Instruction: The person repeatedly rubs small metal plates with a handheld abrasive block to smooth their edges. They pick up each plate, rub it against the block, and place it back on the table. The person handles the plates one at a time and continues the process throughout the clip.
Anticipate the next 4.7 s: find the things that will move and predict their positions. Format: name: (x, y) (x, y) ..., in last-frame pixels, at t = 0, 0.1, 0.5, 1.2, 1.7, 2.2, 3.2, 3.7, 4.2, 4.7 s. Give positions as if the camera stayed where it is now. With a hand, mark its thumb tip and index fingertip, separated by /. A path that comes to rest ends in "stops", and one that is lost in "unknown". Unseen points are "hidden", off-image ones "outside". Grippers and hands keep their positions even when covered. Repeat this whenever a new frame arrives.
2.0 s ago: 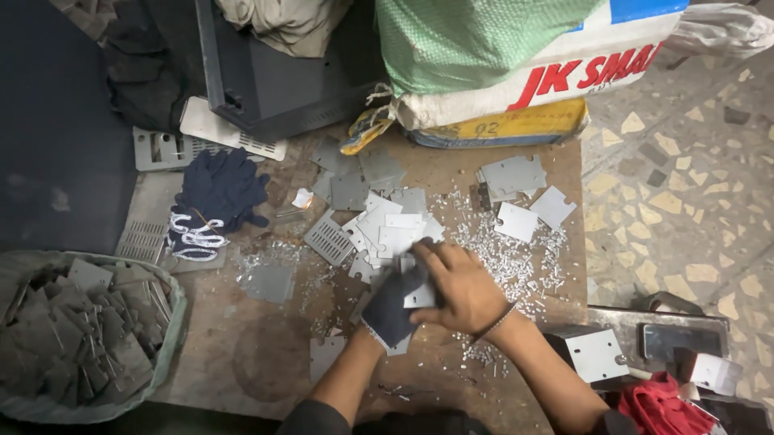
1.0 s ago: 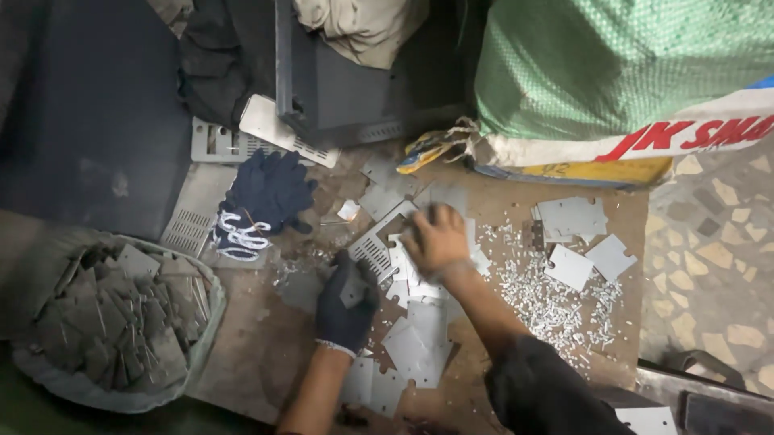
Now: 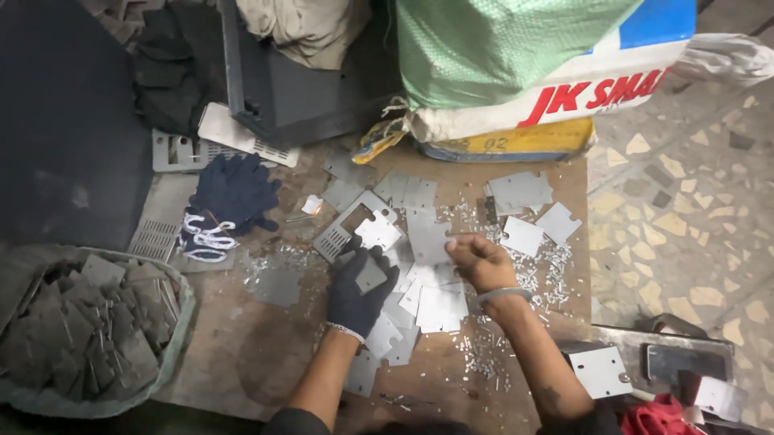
stack of metal plates: (370, 275) (381, 275) (400, 274) (401, 279) (418, 289) (419, 300) (397, 279) (390, 283) (422, 284) (420, 276)
notched metal plate: (431, 243) (434, 266) (439, 268) (437, 276) hidden hidden hidden hidden hidden hidden
notched metal plate: hidden hidden hidden (470, 271) (449, 288) (454, 273) hidden hidden hidden hidden
notched metal plates: (441, 307) (441, 307) (441, 307) (441, 307) (441, 307) (441, 307) (448, 296) (459, 271) (439, 268) (443, 278)
left hand: (365, 259)/(360, 242) (378, 261)/(371, 238) (386, 257)/(404, 244) (404, 270)/(393, 248) (445, 304)/(432, 262) (405, 274)/(428, 268) (377, 244)/(395, 253) (376, 254)/(384, 259) (405, 255)/(430, 250) (402, 254)/(432, 248)
right hand: (451, 248)/(452, 244) (454, 251)/(450, 248) (446, 255)/(436, 246) (467, 272)/(461, 271) (463, 287)/(452, 276) (454, 295)/(443, 292) (445, 285)/(459, 240) (468, 266)/(474, 258) (453, 268)/(465, 261) (436, 282)/(446, 278)

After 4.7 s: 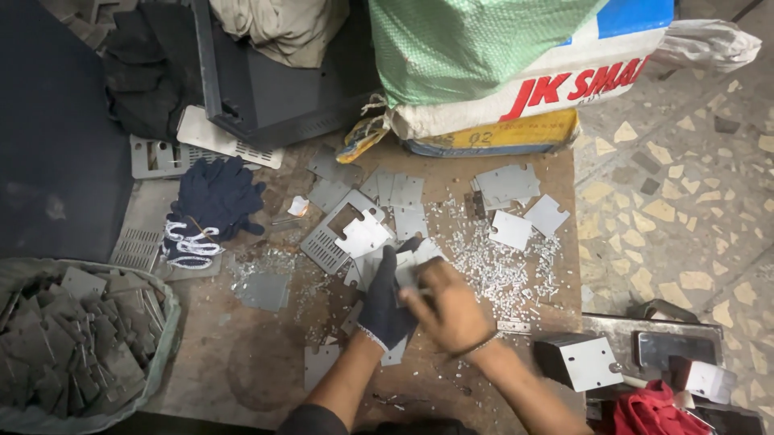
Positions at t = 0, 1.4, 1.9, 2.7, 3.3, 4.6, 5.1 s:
stack of metal plates: (408, 271) (398, 285) (408, 287) (409, 289) (368, 275) (386, 277) (382, 281)
notched metal plate: hidden (449, 288) (453, 271) (437, 291) hidden hidden hidden
notched metal plate: hidden hidden hidden hidden (419, 285) (417, 254) hidden
left hand: (388, 249)/(418, 242) (414, 279)/(406, 260) (385, 257)/(416, 256) (405, 270)/(413, 252) (353, 249)/(361, 245) (405, 282)/(381, 246) (367, 255)/(372, 253)
right hand: (423, 275)/(433, 272) (446, 266)/(426, 262) (449, 271)/(455, 242) (446, 272)/(445, 264) (430, 304)/(435, 268) (430, 252)/(443, 250) (415, 283)/(448, 241)

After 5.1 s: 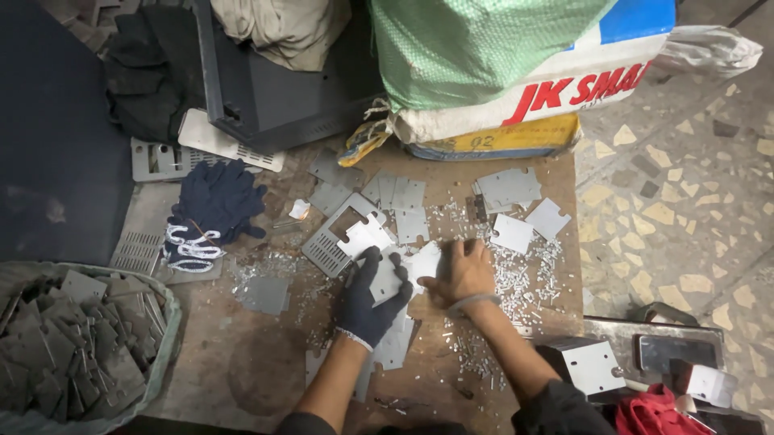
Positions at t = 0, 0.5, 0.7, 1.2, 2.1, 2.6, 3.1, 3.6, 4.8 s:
stack of metal plates: (385, 282) (400, 279) (404, 285) (388, 284) (453, 314) (616, 386) (607, 386) (619, 397) (607, 365)
left hand: (370, 256)/(375, 253) (422, 293)/(396, 250) (411, 279)/(400, 253) (373, 258)/(383, 257) (448, 284)/(466, 280) (601, 334)/(623, 377) (565, 331)/(571, 337) (653, 356)/(630, 366) (342, 239)/(348, 243)
right hand: (418, 284)/(450, 241) (436, 261)/(433, 252) (410, 275)/(405, 255) (461, 255)/(467, 235) (448, 351)/(466, 263) (591, 409)/(664, 356) (583, 406)/(670, 364) (656, 415)/(635, 406) (386, 304)/(428, 237)

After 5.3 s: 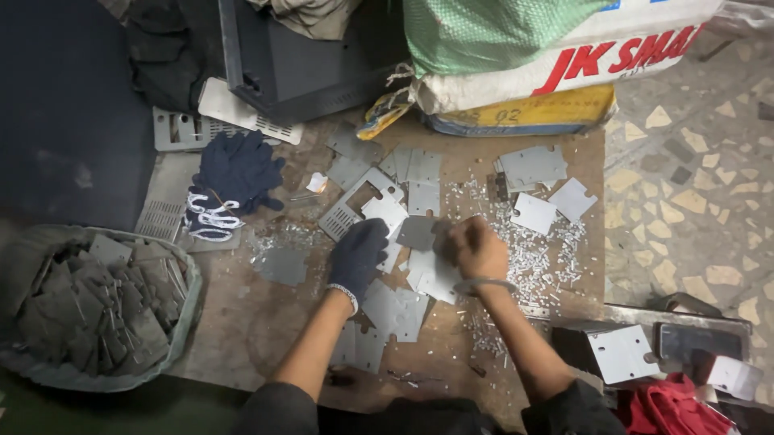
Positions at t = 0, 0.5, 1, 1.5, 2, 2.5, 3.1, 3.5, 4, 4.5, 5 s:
slotted metal vent panel: (359, 207) (359, 207) (359, 207) (373, 189) (301, 170) (297, 184) stops
stack of metal plates: hidden hidden hidden hidden hidden hidden hidden hidden hidden (412, 264) (362, 242)
notched metal plate: (418, 233) (509, 181) hidden hidden hidden hidden hidden hidden hidden hidden hidden
left hand: (379, 227)/(383, 225) (392, 218)/(398, 215) (380, 217)/(369, 205) (384, 202)/(366, 175) (299, 151)/(271, 133) (375, 127)/(349, 102) (401, 209)/(391, 210) (394, 196)/(375, 170) (390, 237)/(377, 217) (407, 239)/(433, 229) (337, 215)/(364, 212)
right hand: (452, 230)/(461, 230) (501, 214)/(504, 216) (402, 185)/(391, 147) (424, 230)/(411, 208) (422, 238)/(420, 216) (428, 243)/(424, 217) (434, 256)/(427, 230) (429, 281)/(450, 246) (419, 276)/(447, 239) (429, 247)/(425, 242) (415, 279)/(430, 247)

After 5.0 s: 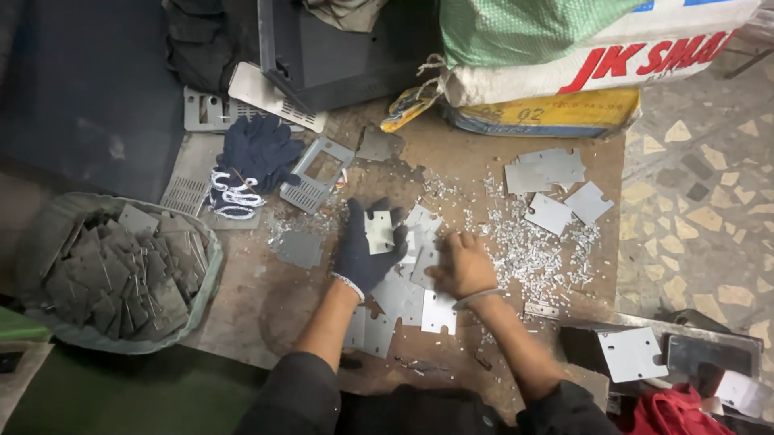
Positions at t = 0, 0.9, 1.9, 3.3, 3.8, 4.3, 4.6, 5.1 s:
stack of metal plates: (379, 232) (418, 233) (375, 228) (380, 229) (424, 244) (379, 220) (387, 227) (405, 222)
notched metal plate: hidden hidden hidden hidden hidden (426, 252) (439, 260) (456, 217)
left hand: (357, 203)/(382, 203) (401, 206)/(416, 203) (364, 202)/(368, 198) (364, 196)/(382, 199) (428, 229)/(444, 213) (390, 234)/(380, 209) (405, 249)/(388, 236) (427, 243)/(415, 228)
right hand: (427, 273)/(443, 243) (438, 268)/(426, 242) (476, 237)/(478, 243) (459, 263)/(464, 247) (443, 251)/(429, 244) (427, 274)/(442, 234) (449, 260)/(462, 248) (472, 227)/(471, 229)

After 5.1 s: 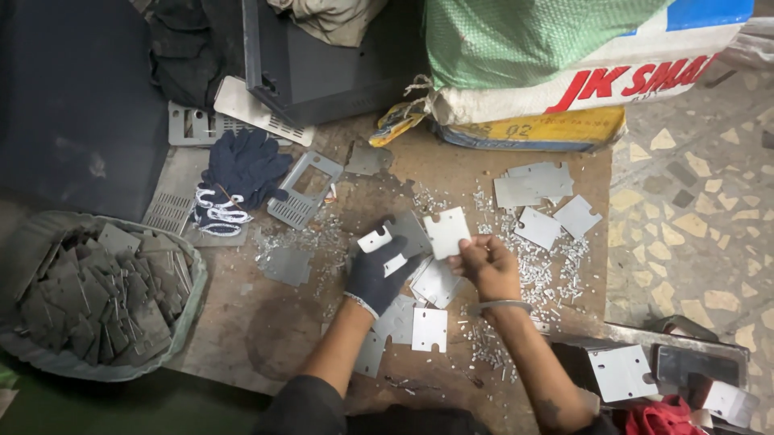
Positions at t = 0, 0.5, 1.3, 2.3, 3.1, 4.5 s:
stack of metal plates: (397, 239) (418, 254) (374, 256) (389, 254) (361, 246) (330, 246)
left hand: (419, 260)/(407, 245) (425, 236)/(420, 212) (367, 227)/(371, 231) (392, 237)/(389, 224) (348, 216)/(356, 218) (295, 221)/(318, 219)
right hand: (465, 243)/(463, 244) (440, 258)/(437, 244) (454, 266)/(453, 270) (454, 251)/(460, 261) (421, 332)/(415, 281) (398, 256)/(389, 234)

